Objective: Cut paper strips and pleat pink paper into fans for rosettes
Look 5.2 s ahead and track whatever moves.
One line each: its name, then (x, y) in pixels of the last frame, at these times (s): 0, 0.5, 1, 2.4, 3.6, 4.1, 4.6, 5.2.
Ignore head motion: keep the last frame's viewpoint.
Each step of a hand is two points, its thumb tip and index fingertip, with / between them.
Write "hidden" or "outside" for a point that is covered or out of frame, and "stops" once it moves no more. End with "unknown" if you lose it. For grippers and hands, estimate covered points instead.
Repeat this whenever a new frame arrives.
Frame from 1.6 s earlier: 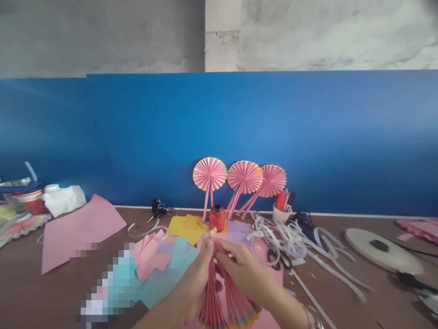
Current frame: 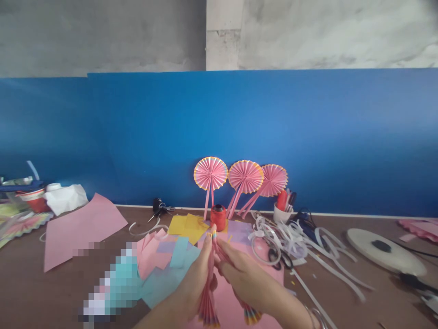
pleated pink paper with rainbow edges: (211, 281) (218, 280) (209, 281) (196, 267) (231, 283) stops
left hand: (209, 233)/(219, 240) (212, 235)/(224, 234) (218, 237)/(221, 258) (213, 236)/(209, 250) (210, 232)/(219, 250) (209, 234)/(219, 258) (212, 236)/(221, 248) (211, 232)/(223, 252)
right hand: (223, 262)/(213, 262) (225, 268)/(210, 250) (228, 254)/(226, 252) (221, 258)/(211, 237) (220, 246)/(221, 251) (219, 248)/(219, 250) (219, 247)/(220, 253) (219, 249)/(219, 254)

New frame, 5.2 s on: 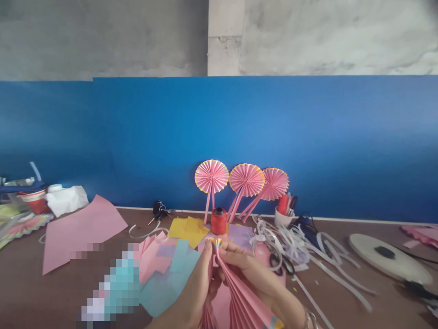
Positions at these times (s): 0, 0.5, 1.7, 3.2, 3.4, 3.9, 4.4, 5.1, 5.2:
pleated pink paper with rainbow edges: (233, 291) (234, 290) (235, 286) (232, 289) (232, 291) (229, 292) (205, 261) (197, 259) (197, 257)
left hand: (212, 235)/(224, 257) (215, 239)/(228, 255) (208, 234)/(220, 253) (221, 245)/(226, 250) (228, 254)/(228, 249) (220, 247)/(225, 250) (192, 224)/(202, 224) (183, 220)/(197, 216) (183, 220)/(197, 216)
right hand: (220, 254)/(220, 259) (219, 255)/(218, 260) (223, 247)/(225, 252) (217, 256)/(214, 261) (216, 257)/(213, 258) (210, 253)/(209, 264) (217, 277)/(218, 283) (210, 272)/(210, 290) (211, 272)/(210, 288)

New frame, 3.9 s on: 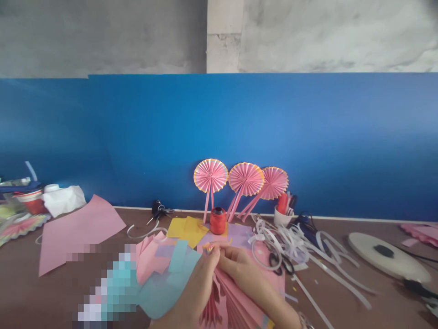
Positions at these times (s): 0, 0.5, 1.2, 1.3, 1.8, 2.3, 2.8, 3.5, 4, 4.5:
pleated pink paper with rainbow edges: (228, 292) (204, 262) (196, 259) (196, 258) (196, 257) (193, 256) (191, 256) (192, 251) (191, 254) (189, 255)
left hand: (219, 247)/(225, 249) (190, 225)/(201, 224) (181, 220)/(195, 216) (182, 220)/(196, 216) (182, 218)/(195, 214) (181, 218)/(190, 213) stops
right hand: (209, 254)/(208, 265) (216, 278)/(217, 284) (209, 273)/(209, 291) (210, 272)/(209, 289) (212, 270)/(211, 287) (208, 276)/(203, 289) (207, 283)/(195, 284) (206, 273)/(210, 277) (203, 275)/(208, 280) (202, 277)/(208, 274)

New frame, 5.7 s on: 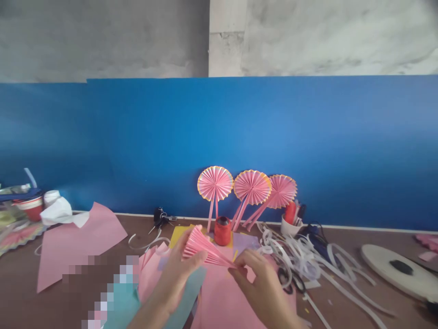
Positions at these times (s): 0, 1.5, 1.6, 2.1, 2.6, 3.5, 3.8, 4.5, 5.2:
pleated pink paper with rainbow edges: (207, 250) (221, 260) (222, 262) (227, 269) (225, 267) (227, 268) (220, 262) (231, 283) (233, 276)
left hand: (204, 249)/(197, 224) (210, 266)/(221, 270) (210, 268)/(219, 275) (215, 275)/(227, 274) (215, 272)/(224, 272) (216, 271)/(226, 275) (211, 266)/(219, 270) (234, 281)/(234, 292) (234, 284)/(228, 292)
right hand: (234, 267)/(239, 277) (238, 254)/(237, 241) (238, 252)/(238, 244) (240, 255)/(237, 247) (240, 256)/(234, 246) (241, 266)/(230, 255) (253, 248)/(243, 238) (233, 257)/(230, 266) (244, 242)/(239, 257)

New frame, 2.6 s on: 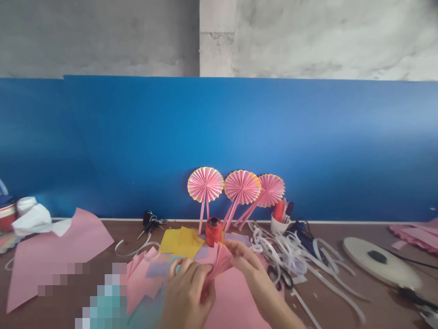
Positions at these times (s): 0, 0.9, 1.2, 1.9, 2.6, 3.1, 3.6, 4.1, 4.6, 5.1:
pleated pink paper with rainbow edges: (215, 270) (217, 270) (210, 264) (220, 285) (222, 278) (218, 279) (213, 281) (214, 285) (187, 254) (179, 244)
left hand: (204, 275)/(214, 274) (206, 274)/(216, 277) (201, 269)/(209, 273) (223, 283)/(224, 294) (224, 286)/(218, 294) (214, 273)/(220, 285) (212, 275)/(210, 290) (213, 284)/(215, 298) (191, 249)/(192, 255) (181, 241)/(181, 243)
right hand: (229, 257)/(224, 247) (230, 267)/(220, 256) (242, 248)/(233, 238) (222, 259)/(220, 268) (234, 243)/(229, 258) (215, 270)/(214, 287) (217, 268)/(209, 271) (216, 280)/(204, 280) (224, 257)/(219, 253) (217, 240)/(219, 244)

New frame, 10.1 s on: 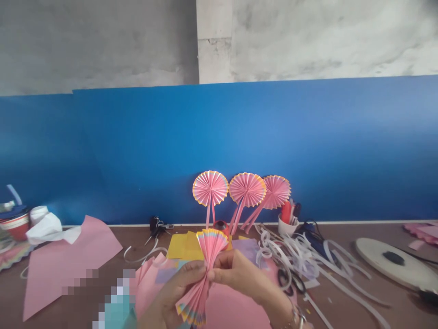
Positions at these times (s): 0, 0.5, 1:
pleated pink paper with rainbow edges: (205, 275) (202, 274) (195, 254)
thin red thread: (209, 269) (212, 271) (216, 254)
left hand: (202, 268)/(200, 271) (206, 267)/(202, 270) (196, 255)/(194, 252)
right hand: (205, 276)/(218, 283) (216, 272)/(224, 279) (241, 262)/(240, 272)

